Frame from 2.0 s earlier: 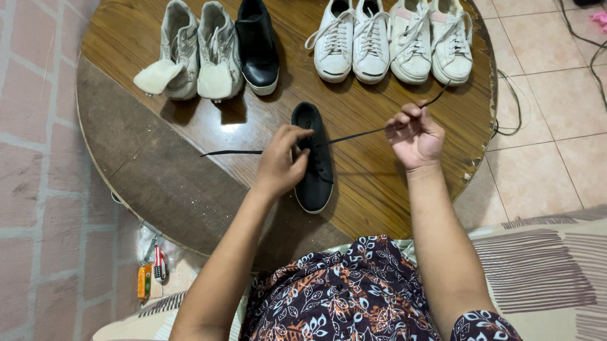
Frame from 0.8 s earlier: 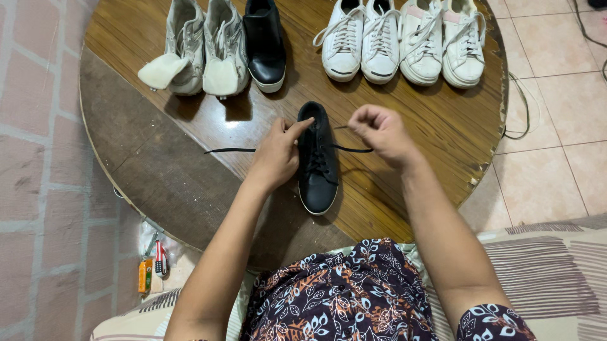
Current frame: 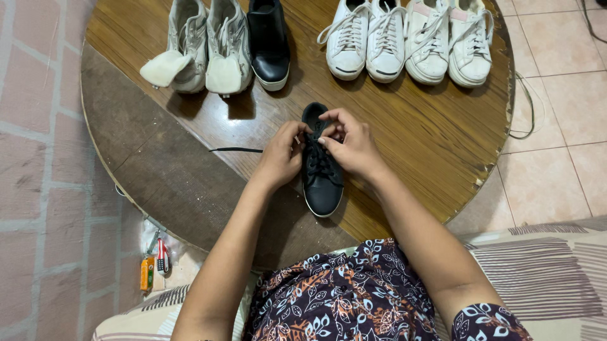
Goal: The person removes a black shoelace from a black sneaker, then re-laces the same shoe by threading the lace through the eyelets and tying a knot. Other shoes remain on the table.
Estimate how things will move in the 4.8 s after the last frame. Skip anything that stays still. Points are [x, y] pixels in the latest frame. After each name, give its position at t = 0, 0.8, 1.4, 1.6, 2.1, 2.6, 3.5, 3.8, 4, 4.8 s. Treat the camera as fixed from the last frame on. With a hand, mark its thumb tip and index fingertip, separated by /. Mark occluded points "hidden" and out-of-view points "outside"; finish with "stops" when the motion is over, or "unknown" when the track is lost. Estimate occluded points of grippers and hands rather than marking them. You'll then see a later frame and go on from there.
black lace-up sneaker: [322, 162] [321, 163] [293, 158] [306, 157] [329, 166] [330, 165] [331, 165] [331, 165] [331, 165] [328, 169]
black shoelace: [317, 148] [312, 149] [279, 146] [294, 140] [310, 148] [309, 149] [312, 149] [314, 149] [316, 150] [313, 156]
left hand: [300, 145]/[306, 130] [289, 140]/[284, 140] [241, 136]/[244, 136] [265, 140]/[267, 141] [254, 137]/[256, 139] [251, 142]/[245, 131] [279, 139]/[277, 132] [299, 161]/[299, 151] [309, 159]/[304, 154] [312, 163]/[314, 152]
right hand: [322, 140]/[323, 120] [321, 140]/[321, 128] [306, 161]/[299, 127] [306, 165]/[299, 121] [330, 174]/[324, 136] [328, 175]/[323, 132] [329, 174]/[326, 134] [328, 173]/[325, 133] [327, 165]/[323, 134] [318, 164]/[316, 159]

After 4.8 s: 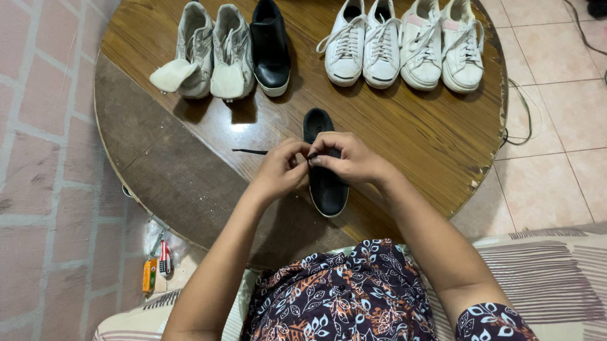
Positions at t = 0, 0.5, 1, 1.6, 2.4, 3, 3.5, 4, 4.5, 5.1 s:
black shoelace: [310, 155] [321, 148] [320, 143] [317, 153] [303, 154] [310, 156] [319, 151] stops
left hand: [310, 162]/[311, 152] [310, 150]/[306, 147] [303, 142]/[302, 140] [300, 156]/[301, 160] [270, 149]/[269, 160] [305, 160]/[305, 153] [311, 141]/[309, 138] [313, 148]/[310, 143] [317, 147]/[316, 141] [309, 152]/[313, 140]
right hand: [315, 163]/[314, 158] [375, 131]/[375, 127] [376, 130]/[376, 124] [370, 129]/[367, 125] [318, 150]/[314, 150] [316, 154]/[309, 146] [325, 144]/[319, 134] [327, 142]/[322, 133] [326, 149]/[327, 142] [387, 125]/[386, 120]

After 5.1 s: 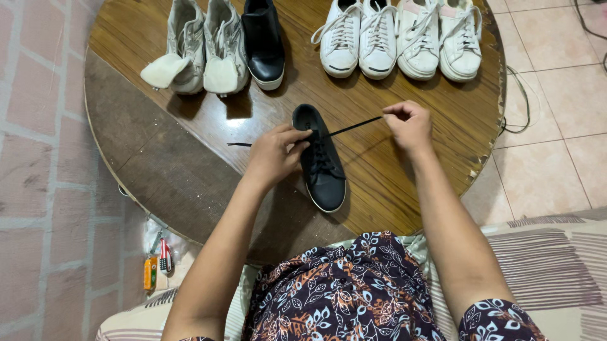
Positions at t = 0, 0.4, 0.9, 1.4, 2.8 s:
black shoelace: [320, 143] [315, 143] [315, 142] [316, 141] [316, 125]
left hand: [306, 145]/[309, 133] [285, 149]/[291, 135] [294, 143]/[292, 138] [291, 147]/[287, 144] [310, 138]/[293, 115]
right hand: [384, 116]/[383, 110] [334, 143]/[334, 131] [343, 134]/[345, 130] [357, 139]/[360, 136] [324, 141]/[328, 95]

